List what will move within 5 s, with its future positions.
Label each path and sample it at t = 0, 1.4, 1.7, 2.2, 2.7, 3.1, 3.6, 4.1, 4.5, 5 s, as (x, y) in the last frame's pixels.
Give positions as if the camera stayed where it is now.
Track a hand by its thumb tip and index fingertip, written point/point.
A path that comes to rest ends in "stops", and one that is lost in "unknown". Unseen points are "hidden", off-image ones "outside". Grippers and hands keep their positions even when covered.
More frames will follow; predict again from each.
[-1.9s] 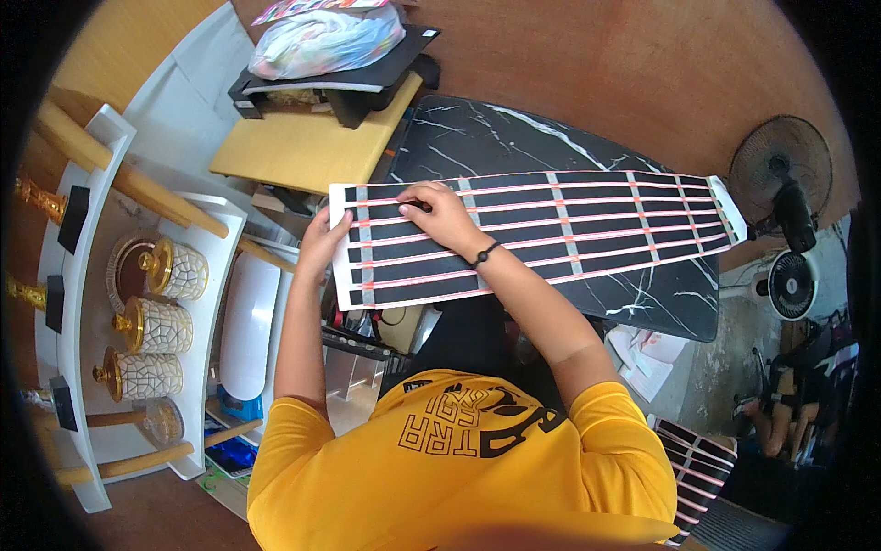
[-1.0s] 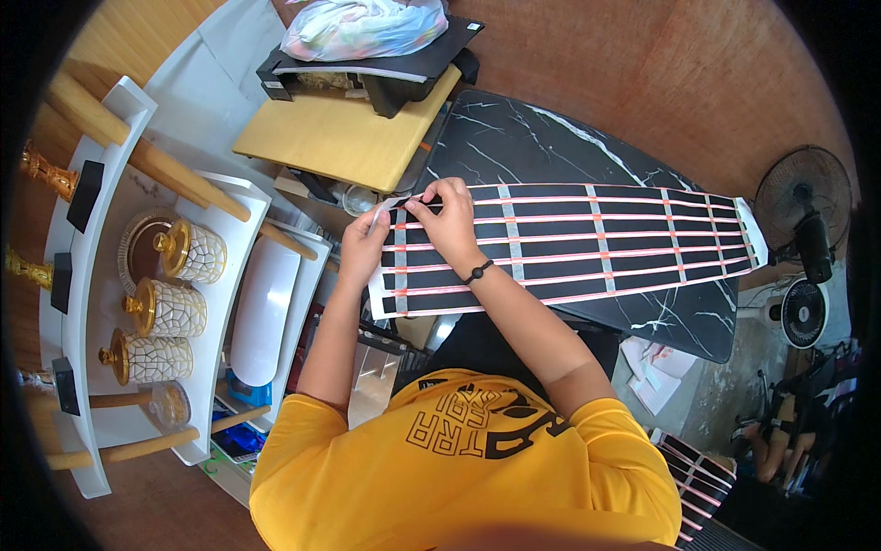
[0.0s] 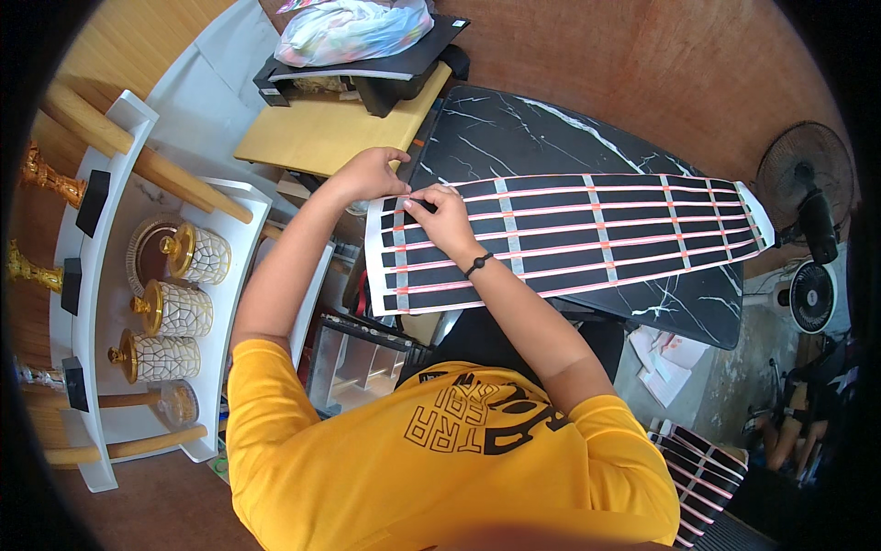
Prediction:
long black-striped decal sheet: (562, 236) (560, 227) (561, 210) (580, 217) (574, 219) (579, 223) (575, 224) (569, 230) (567, 230) (559, 232)
translucent tape strip: (401, 253) (397, 236) (444, 220) (489, 210) (423, 197) (432, 227) (417, 189) (429, 229) (408, 226) (410, 253)
left hand: (404, 192)/(405, 162) (389, 170)/(393, 163) (400, 160)/(401, 155) (408, 144)/(417, 129) (414, 243)/(412, 234) (412, 233)/(424, 235) (417, 243)/(427, 241) (421, 249)/(425, 248) (372, 285)/(392, 253) (429, 204)/(432, 185)
right hand: (404, 205)/(410, 201) (433, 194)/(436, 191) (488, 207)/(486, 207) (543, 182)/(536, 180) (501, 163)/(500, 126) (447, 241)/(413, 204) (439, 247)/(443, 230) (444, 246)/(443, 238) (448, 259)/(424, 241) (537, 173)/(533, 161)

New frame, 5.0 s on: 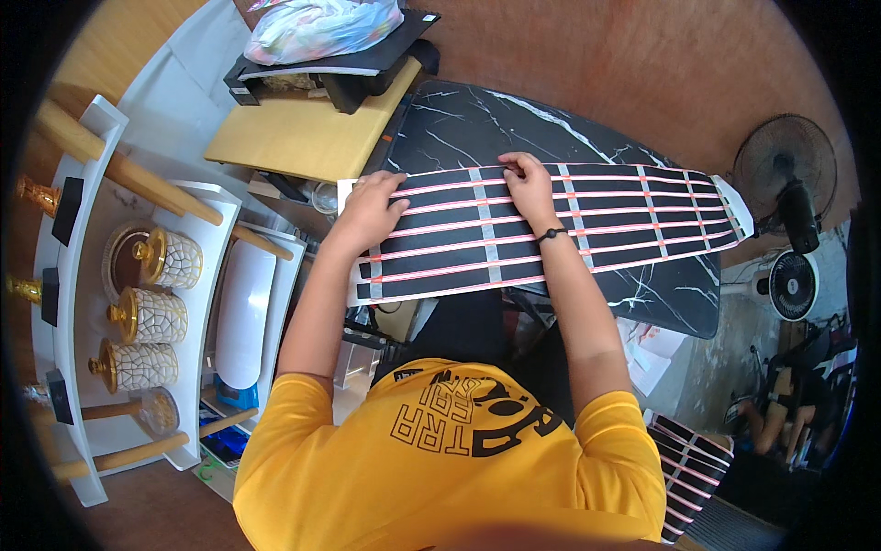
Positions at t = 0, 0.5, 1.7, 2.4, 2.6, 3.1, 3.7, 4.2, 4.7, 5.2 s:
translucent tape strip: (376, 262) (376, 262) (431, 182) (376, 221) (376, 224) (375, 227) (373, 217) (400, 202) (398, 210) (407, 201)
left hand: (397, 200)/(399, 181) (355, 207)/(348, 206) (366, 214)/(383, 210) (374, 226)/(370, 205) (370, 225)/(367, 207) (384, 258)/(374, 227) (371, 223)/(377, 247) (358, 228)/(363, 254) (368, 217)/(373, 238) (380, 224)/(373, 245)
right hand: (507, 166)/(502, 154) (511, 169)/(507, 160) (465, 135)/(467, 138) (388, 265)/(396, 235) (383, 281)/(387, 266) (402, 250)/(403, 248) (398, 236)/(401, 234) (439, 189)/(442, 187) (429, 196)/(434, 194) (443, 176)/(446, 174)

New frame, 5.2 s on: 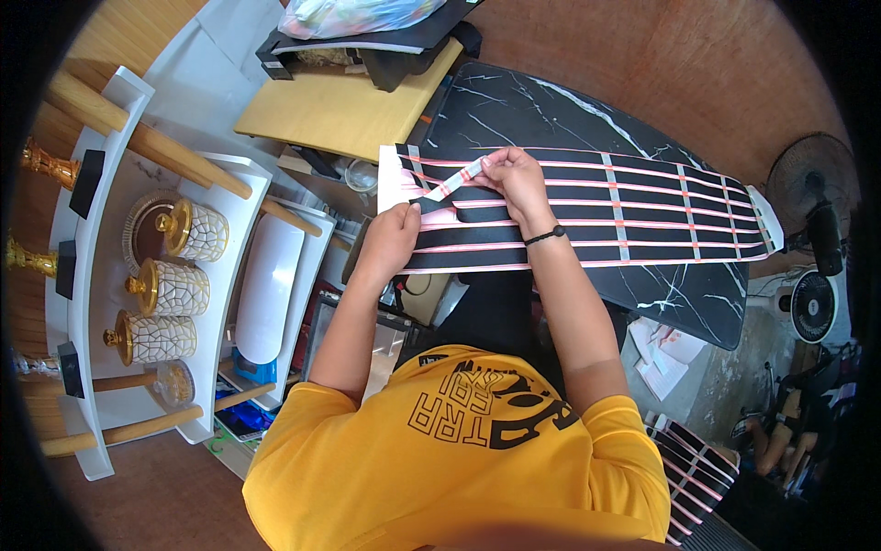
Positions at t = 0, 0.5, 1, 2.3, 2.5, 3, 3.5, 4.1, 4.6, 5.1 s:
long black-striped decal sheet: (569, 208) (569, 208) (573, 208) (576, 211) (548, 215) (544, 213) (554, 219) (546, 220) (566, 218) (499, 220)
translucent tape strip: (449, 183) (443, 171) (456, 170) (456, 154) (472, 152) (482, 137) (475, 138) (461, 147) (602, 102) (505, 145)
left hand: (417, 205)/(408, 226) (404, 173)/(386, 192) (411, 189)/(410, 206) (404, 165)/(403, 182) (414, 177)/(412, 194) (410, 192)/(402, 205) (392, 138)/(377, 160) (391, 146)/(392, 166) (394, 165)/(386, 167) (491, 164)/(489, 158)
right hand: (483, 160)/(486, 159) (479, 151)/(481, 151) (497, 151)/(500, 147) (502, 134)/(505, 132) (521, 128)/(525, 126) (533, 109)/(536, 108) (522, 97)/(524, 96) (503, 112)/(508, 111) (618, 85)/(621, 83) (517, 121)/(512, 112)

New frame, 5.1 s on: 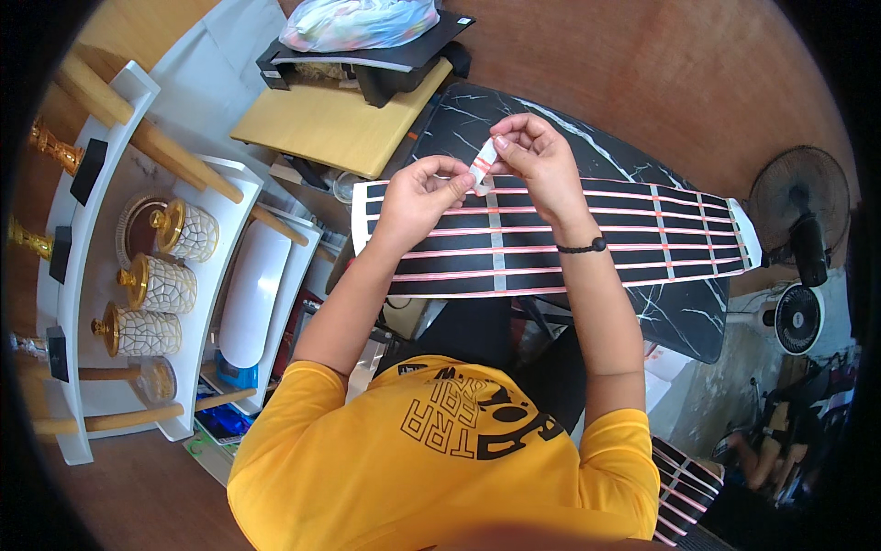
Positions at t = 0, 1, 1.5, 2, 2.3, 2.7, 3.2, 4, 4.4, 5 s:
translucent tape strip: (483, 161) (476, 182) (277, 280) hidden hidden hidden hidden hidden hidden hidden
left hand: (469, 179)/(468, 174) (477, 188)/(475, 163) (282, 293)/(280, 281) (327, 459)/(319, 464) (330, 471)/(316, 469) (314, 471)/(315, 474) (323, 475)/(321, 477) (385, 377)/(383, 372) (388, 401)/(382, 392) (355, 365)/(367, 370)
right hand: (495, 139)/(491, 130) (485, 182)/(498, 167) (500, 277)/(502, 254) (589, 250)/(595, 235) (592, 257)/(596, 243) (594, 257)/(597, 246) (593, 257)/(596, 248) (564, 294)/(565, 283) (430, 366)/(427, 360) (404, 353)/(410, 349)

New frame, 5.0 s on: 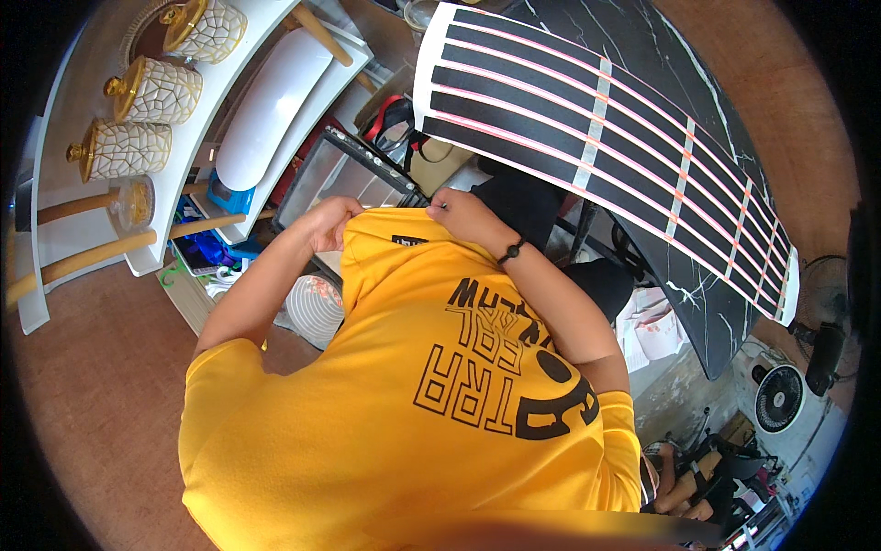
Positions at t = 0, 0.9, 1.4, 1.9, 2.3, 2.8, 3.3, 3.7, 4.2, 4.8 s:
long black-striped decal sheet: (613, 134) (613, 134) (613, 134) (613, 134) (613, 134) (613, 134) (645, 161) stops
left hand: (364, 209)/(376, 219) (338, 255)/(346, 249) (333, 254)/(334, 248) (331, 245)/(329, 243) (329, 236)/(326, 238) (314, 92)/(310, 94) (581, 69)/(596, 47) (580, 76)/(594, 51) (588, 74)/(593, 60) (603, 72)/(593, 70)
right hand: (427, 212)/(434, 211) (518, 253)/(522, 247) (549, 392)/(545, 399) (545, 387)/(542, 392) (544, 386)/(541, 391) (640, 282)/(644, 284) (608, 88)/(618, 72) (601, 84)/(614, 71) (600, 80)/(612, 77) (594, 77)/(605, 81)

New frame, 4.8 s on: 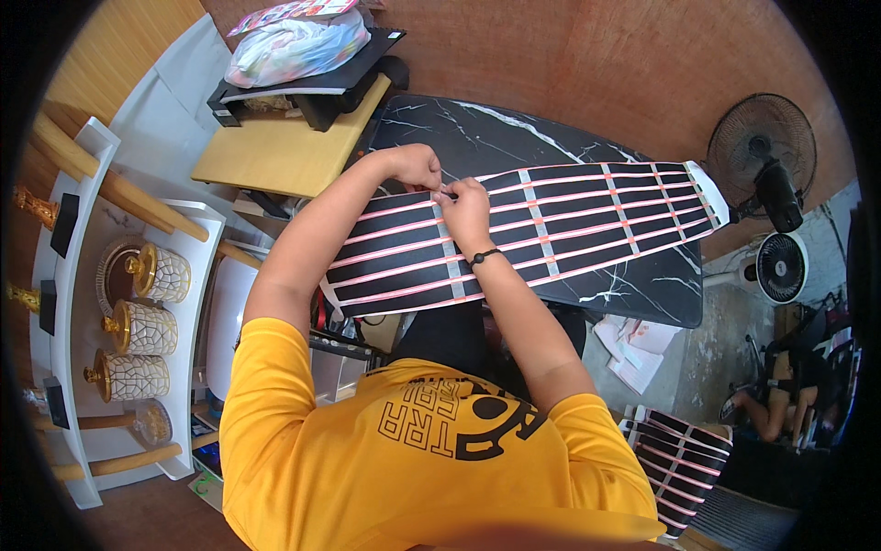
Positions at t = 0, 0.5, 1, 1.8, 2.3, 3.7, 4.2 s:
translucent tape strip: (449, 248) (449, 247) (451, 251) (449, 250) (450, 253) (451, 257) (448, 229)
left hand: (439, 189)/(434, 192) (436, 177)/(430, 177) (429, 181)/(429, 179) (430, 201)/(428, 190) (426, 220)/(419, 184) (424, 225)/(423, 220) (425, 195)/(423, 192)
right hand: (436, 197)/(446, 194) (441, 199)/(446, 196) (441, 206)/(460, 157) (453, 201)/(457, 181) (445, 202)/(445, 196) (455, 199)/(452, 192) (450, 198)/(455, 197)

